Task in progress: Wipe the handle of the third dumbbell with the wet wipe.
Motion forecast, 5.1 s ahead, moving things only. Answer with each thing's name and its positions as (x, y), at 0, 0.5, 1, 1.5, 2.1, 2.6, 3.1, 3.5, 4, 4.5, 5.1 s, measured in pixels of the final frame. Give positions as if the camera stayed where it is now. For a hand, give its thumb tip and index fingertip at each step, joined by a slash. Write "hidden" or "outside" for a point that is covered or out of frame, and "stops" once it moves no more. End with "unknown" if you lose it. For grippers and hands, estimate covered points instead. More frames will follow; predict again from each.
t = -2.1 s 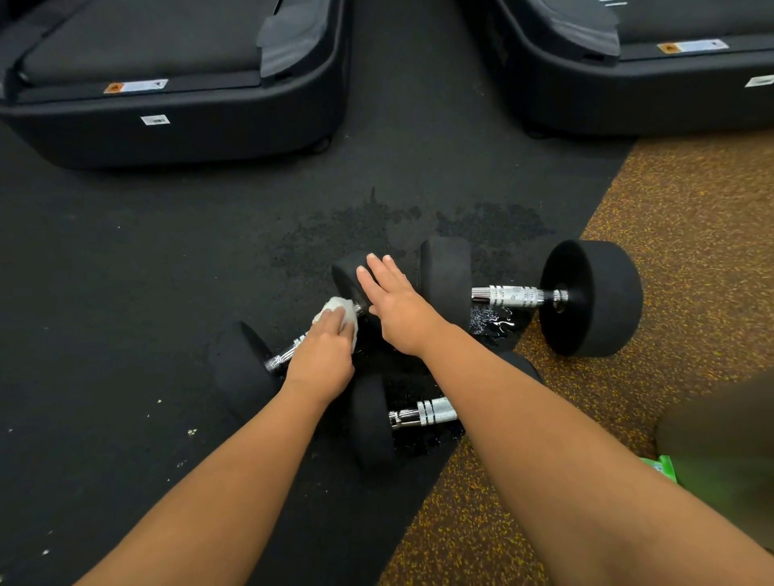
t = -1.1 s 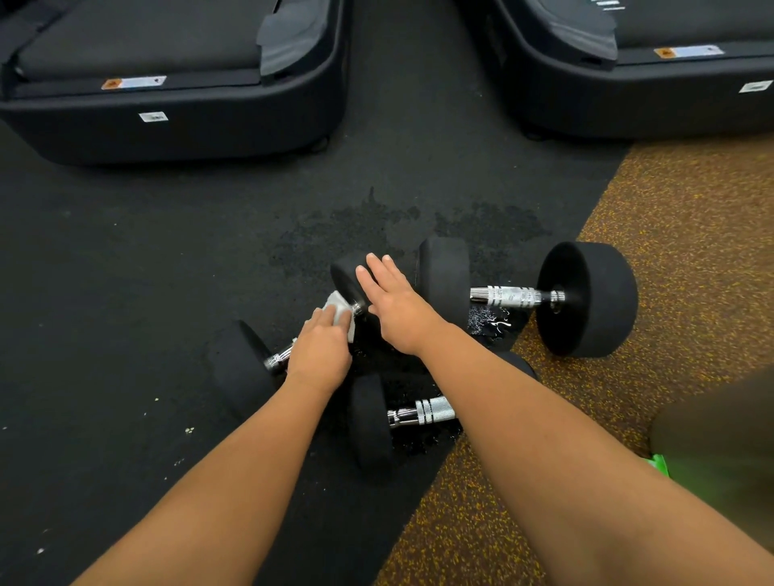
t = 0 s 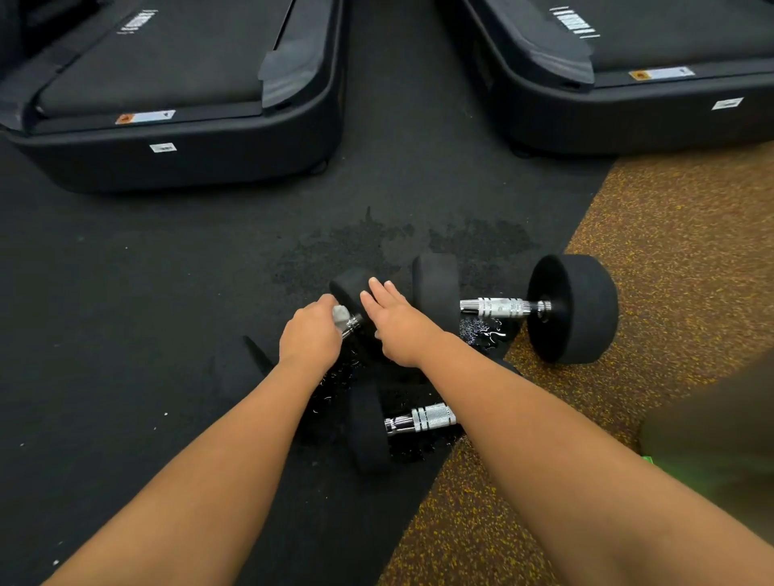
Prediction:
white wet wipe: (340, 314) (391, 298) (458, 275) (489, 275) (502, 276) (503, 271) (470, 300) (467, 304) (475, 305) (472, 304) (466, 296)
left hand: (325, 321)/(333, 310) (380, 273)/(385, 265) (451, 236)/(448, 242) (449, 252)/(458, 237) (464, 272)/(450, 253) (456, 276)/(451, 253) stops
right hand: (386, 334)/(366, 285) (396, 280)/(389, 257) (462, 260)/(473, 273) (492, 263)/(505, 273) (523, 265)/(512, 263) (522, 274)/(510, 267) (481, 320)/(480, 299) (481, 326)/(466, 294) (493, 332)/(468, 296) (496, 326)/(468, 294) (482, 320)/(469, 296)

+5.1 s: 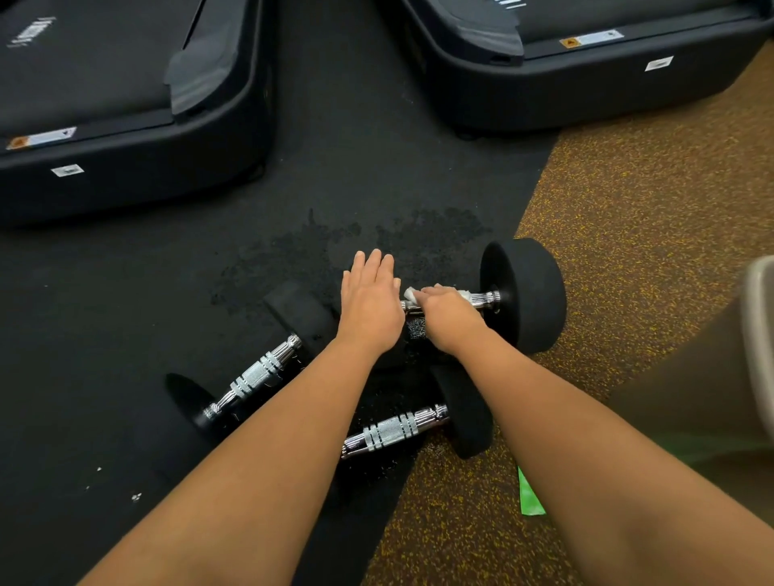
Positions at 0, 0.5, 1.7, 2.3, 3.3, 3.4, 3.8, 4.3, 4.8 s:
white wet wipe: (412, 296) (413, 296) (450, 294) (413, 301) (419, 305) (423, 305) (414, 302) stops
right hand: (432, 319)/(416, 295) (433, 312)/(421, 295) (421, 319)/(405, 300) (433, 327)/(401, 299) (443, 327)/(405, 304) (450, 325)/(413, 302) (429, 331)/(400, 300) (427, 331)/(400, 300) (423, 317)/(410, 307)

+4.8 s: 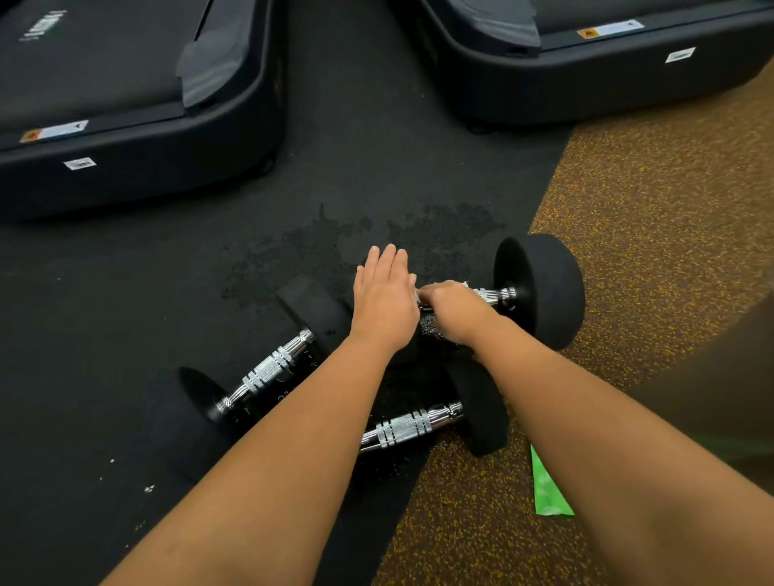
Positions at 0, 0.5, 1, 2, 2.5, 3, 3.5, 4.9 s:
white wet wipe: (422, 297) (421, 297) (426, 300) (442, 299) (444, 298) (436, 298) (434, 295) (429, 295)
right hand: (437, 313)/(423, 303) (443, 317)/(418, 295) (456, 320)/(420, 293) (459, 326)/(429, 296) (463, 326)/(432, 295) (453, 322)/(424, 294) (457, 316)/(431, 290) (454, 325)/(414, 297)

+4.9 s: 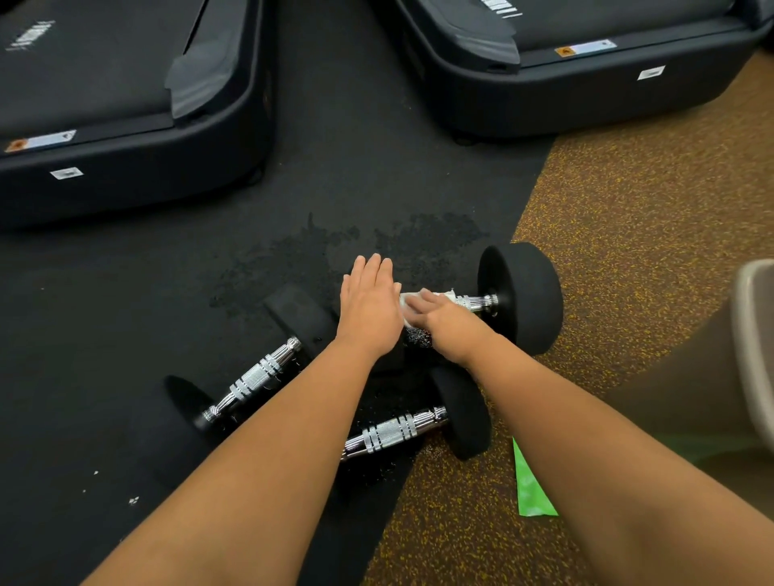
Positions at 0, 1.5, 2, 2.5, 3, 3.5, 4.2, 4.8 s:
white wet wipe: (412, 302) (407, 303) (407, 304) (406, 303) (404, 302) (411, 305) (428, 307) (420, 302)
right hand: (437, 331)/(398, 305) (425, 326)/(402, 297) (425, 325)/(401, 297) (431, 321)/(403, 296) (427, 323)/(401, 300) (428, 333)/(399, 302) (455, 330)/(416, 305) (442, 326)/(413, 298)

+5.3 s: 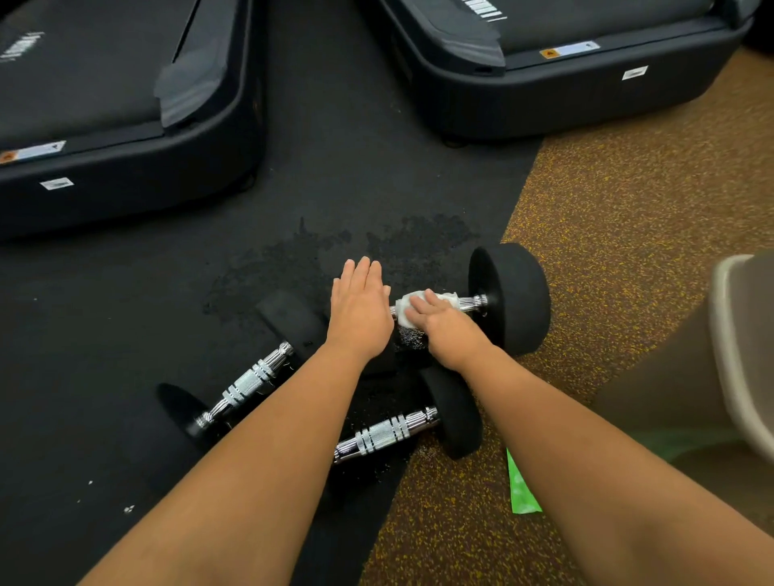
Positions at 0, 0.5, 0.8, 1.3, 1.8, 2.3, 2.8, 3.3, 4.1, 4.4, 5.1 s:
white wet wipe: (411, 306) (414, 306) (444, 284) (461, 237) (464, 276) (436, 263) (461, 294) (468, 299) (459, 294) (475, 294) (477, 295)
left hand: (382, 286)/(372, 260) (384, 286)/(373, 261) (398, 283)/(385, 269) (477, 243)/(492, 262) (449, 258)/(468, 266) (422, 255)/(423, 273) (453, 310)/(449, 299) (453, 318)/(460, 290) (453, 311)/(453, 299) (467, 308)/(465, 298) (460, 304)/(459, 298)
right hand: (434, 333)/(405, 307) (438, 317)/(409, 298) (455, 290)/(431, 269) (473, 278)/(446, 258) (503, 270)/(482, 257) (496, 275)/(491, 249) stops

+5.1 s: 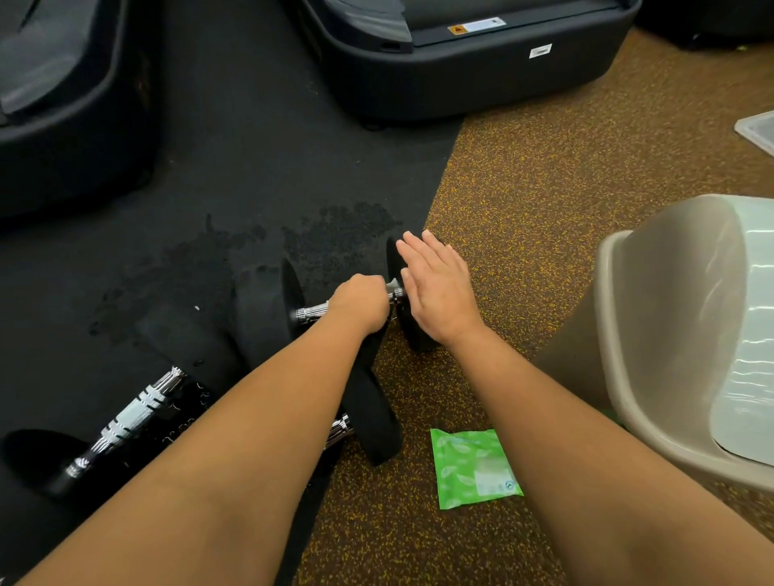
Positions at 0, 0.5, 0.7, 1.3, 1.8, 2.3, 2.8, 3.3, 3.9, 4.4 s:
white wet wipe: (393, 288) (377, 289) (391, 287) (389, 289) (356, 295) (353, 296) (366, 296) (376, 291) (375, 290) (367, 290)
left hand: (375, 299)/(376, 292) (363, 303)/(362, 292) (376, 304)/(384, 289) (392, 315)/(388, 282) (375, 313)/(367, 296) (360, 316)/(368, 284) (373, 316)/(386, 282) (386, 313)/(398, 278) (390, 308)/(394, 281) (375, 316)/(380, 296)

